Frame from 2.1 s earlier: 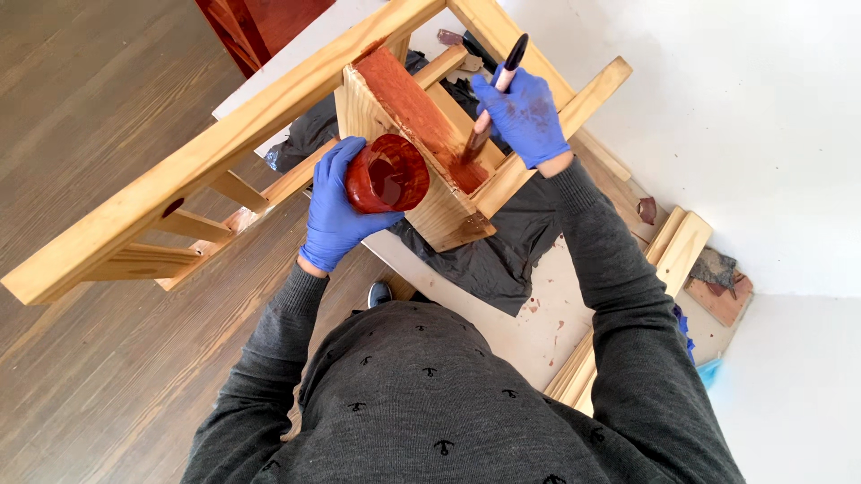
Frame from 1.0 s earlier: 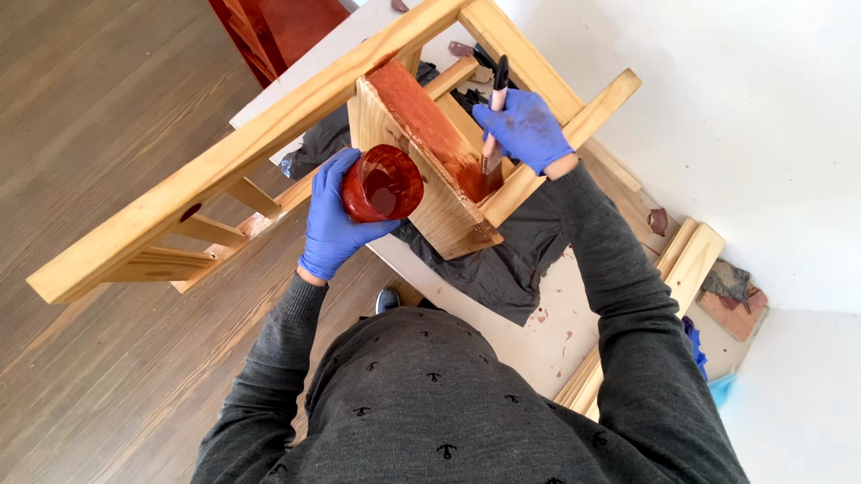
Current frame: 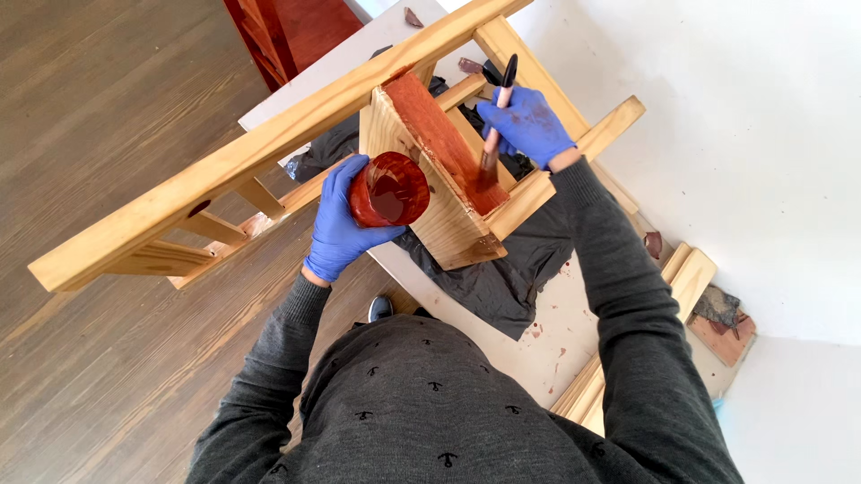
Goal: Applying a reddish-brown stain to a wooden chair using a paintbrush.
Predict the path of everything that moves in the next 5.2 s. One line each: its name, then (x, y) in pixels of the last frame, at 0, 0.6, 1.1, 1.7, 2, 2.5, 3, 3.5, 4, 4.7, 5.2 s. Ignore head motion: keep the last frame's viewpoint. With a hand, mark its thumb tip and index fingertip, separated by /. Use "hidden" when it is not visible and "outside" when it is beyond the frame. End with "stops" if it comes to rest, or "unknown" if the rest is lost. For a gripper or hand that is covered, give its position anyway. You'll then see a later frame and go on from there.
paintbrush with black-tipped handle: (498, 121) (510, 106) (493, 94) (458, 63) (452, 86) (527, 142) (485, 105) (523, 141) (522, 135) (513, 138) (525, 124)
right hand: (479, 108)/(482, 133) (490, 89)/(499, 110) (472, 77)/(484, 95) (449, 35)/(454, 57) (438, 65)/(442, 80) (499, 126)/(506, 149) (467, 83)/(469, 106) (502, 124)/(512, 157) (507, 111)/(512, 142) (486, 130)/(499, 152) (509, 99)/(507, 126)

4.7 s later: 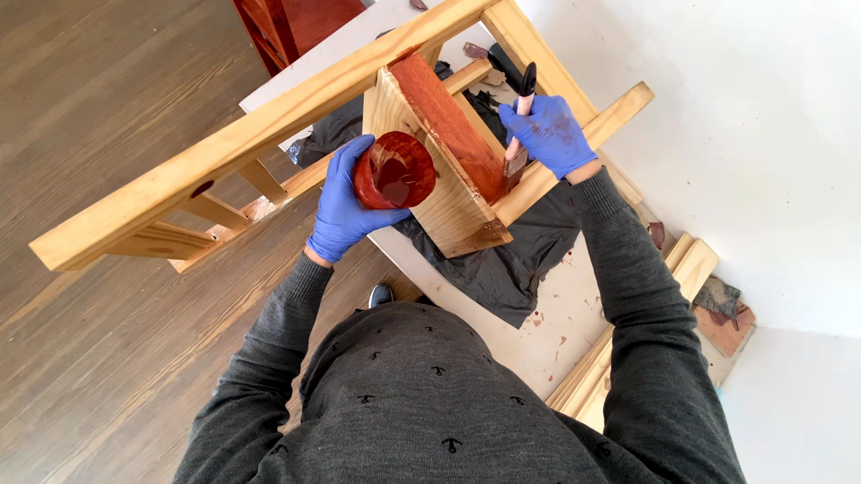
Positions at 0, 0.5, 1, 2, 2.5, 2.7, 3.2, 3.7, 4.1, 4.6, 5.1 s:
red cup of stain: (394, 171) (398, 174) (385, 177) (371, 177) (386, 179) (387, 188) (381, 225) (384, 243) (369, 199) (374, 164) (387, 165)
paintbrush with black-tipped handle: (521, 124) (534, 108) (517, 93) (430, 59) (472, 95) (502, 114) (505, 121) (493, 133) (470, 87) (490, 131) (534, 136)
left hand: (410, 219)/(372, 141) (411, 222)/(371, 145) (401, 222)/(360, 147) (386, 218)/(346, 149) (401, 219)/(363, 153) (403, 226)/(364, 159) (402, 260)/(357, 198) (405, 276)/(357, 218) (387, 235)/(343, 171) (386, 210)/(354, 134) (399, 210)/(370, 126)
right hand: (494, 115)/(506, 138) (519, 83)/(515, 111) (502, 66)/(495, 89) (421, 38)/(426, 55) (459, 74)/(459, 94) (483, 92)/(482, 114) (487, 101)/(487, 127) (476, 106)/(479, 133) (448, 82)/(454, 87) (463, 121)/(462, 127) (496, 128)/(493, 145)

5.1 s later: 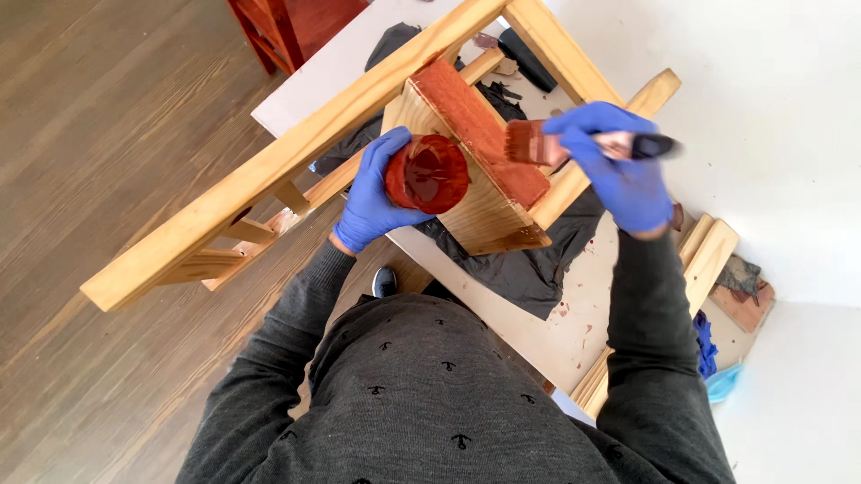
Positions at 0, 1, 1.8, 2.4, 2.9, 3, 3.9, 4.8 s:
red cup of stain: (428, 175) (437, 163) (445, 154) (423, 147) (425, 157) (426, 158) (432, 188) (453, 187)
paintbrush with black-tipped handle: (592, 144) (487, 180) (517, 174) (608, 151) (542, 129) (542, 118) (549, 100) (544, 105)
left hand: (441, 219)/(409, 136) (455, 214)/(430, 122) (457, 198)/(433, 113) (438, 197)/(403, 114) (436, 203)/(405, 123) (435, 202)/(406, 125) (450, 228)/(405, 163) (475, 226)/(427, 160)
right hand: (551, 137)/(547, 154) (484, 163)/(478, 164) (520, 150)/(515, 143) (563, 129)/(562, 140) (524, 120)/(537, 119) (521, 112)/(535, 115) (529, 83)/(530, 104) (523, 85)/(530, 110)

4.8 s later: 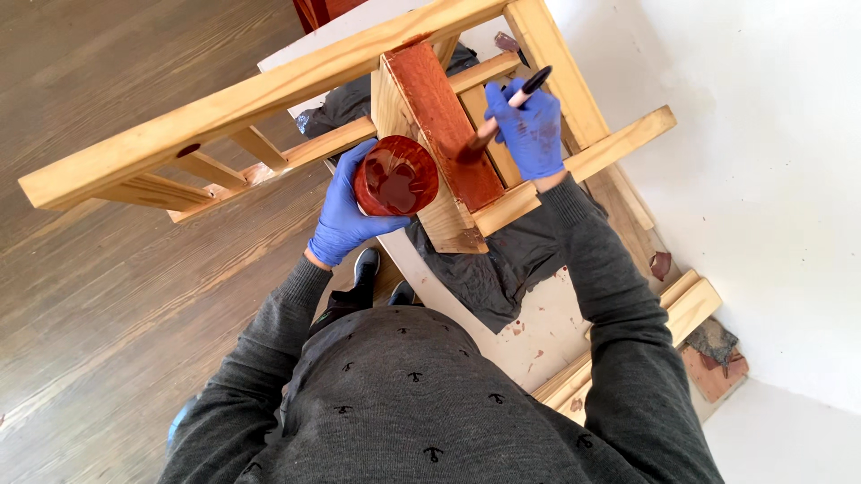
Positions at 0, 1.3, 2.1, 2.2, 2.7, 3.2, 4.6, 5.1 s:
red cup of stain: (396, 176) (375, 153) (383, 163) (382, 162) (375, 165) (370, 166) (364, 168) (347, 164)
paintbrush with black-tipped handle: (503, 114) (487, 124) (511, 107) (500, 132) (496, 136) (503, 124) (451, 35) (455, 69)
left hand: (410, 220)/(375, 143) (399, 203)/(356, 119) (398, 208)/(360, 132) (397, 212)/(357, 132) (394, 213)/(352, 133) (389, 215)/(346, 136) (382, 210)/(338, 137) (374, 207)/(320, 134)
right hand: (483, 89)/(490, 117) (466, 155)/(473, 152) (481, 137)/(481, 127) (475, 162)/(472, 151) (479, 165)/(474, 153) (487, 160)/(480, 145) (428, 57)/(428, 52) (430, 83)/(426, 68)

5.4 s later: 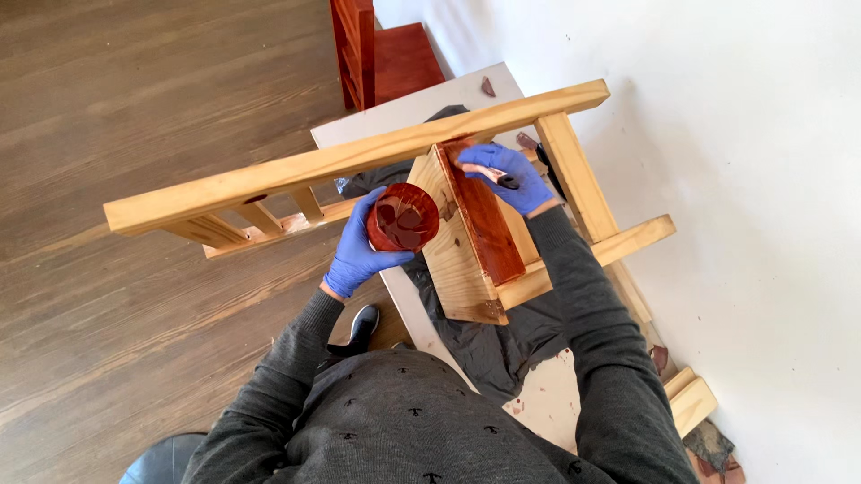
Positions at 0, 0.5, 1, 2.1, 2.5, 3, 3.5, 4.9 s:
red cup of stain: (402, 218) (393, 219) (392, 215) (395, 209) (396, 199) stops
paintbrush with black-tipped handle: (482, 171) (491, 158) (485, 151) (502, 176) (499, 169) (541, 199) (508, 179) (508, 148)
left hand: (416, 258)/(384, 189) (407, 258)/(376, 190) (407, 254)/(374, 185) (407, 250)/(378, 180) (406, 241)/(380, 164) (407, 244)/(395, 168) (400, 246)/(390, 171) (403, 239)/(393, 165)
right hand: (464, 169)/(463, 155) (472, 157)/(471, 142) (462, 157)/(461, 140) (477, 166)/(474, 165) (480, 151)/(471, 154) (510, 188)/(502, 190) (486, 169)/(486, 166) (488, 133)/(483, 142)

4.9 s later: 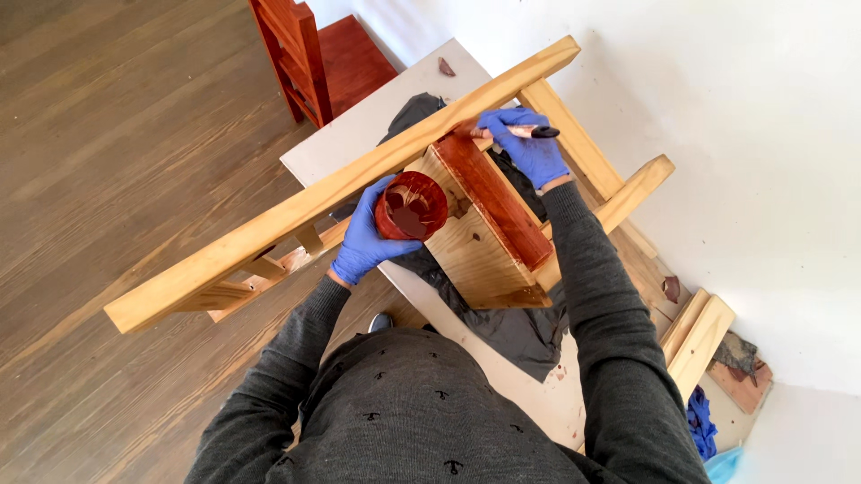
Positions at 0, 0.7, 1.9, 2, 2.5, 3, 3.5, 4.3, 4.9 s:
red cup of stain: (410, 207) (413, 206) (414, 212) (414, 212) (411, 214) (410, 214) (421, 215) (440, 250) (438, 291)
paintbrush with black-tipped handle: (506, 132) (503, 152) (509, 157) (508, 160) (520, 155) (544, 179) (555, 191) (579, 224) (561, 193)
left hand: (425, 251)/(394, 178) (427, 249)/(398, 175) (428, 257)/(399, 182) (428, 258)/(399, 182) (425, 257)/(397, 183) (423, 257)/(395, 184) (431, 258)/(406, 185) (455, 295)/(425, 221) (456, 328)/(417, 265)
right hand: (483, 122)/(478, 132) (476, 139)/(473, 141) (482, 149)/(475, 149) (479, 153)/(472, 155) (495, 152)/(487, 147) (523, 182)/(512, 173) (532, 201)/(518, 191) (551, 235)/(540, 223) (542, 215)/(539, 216)

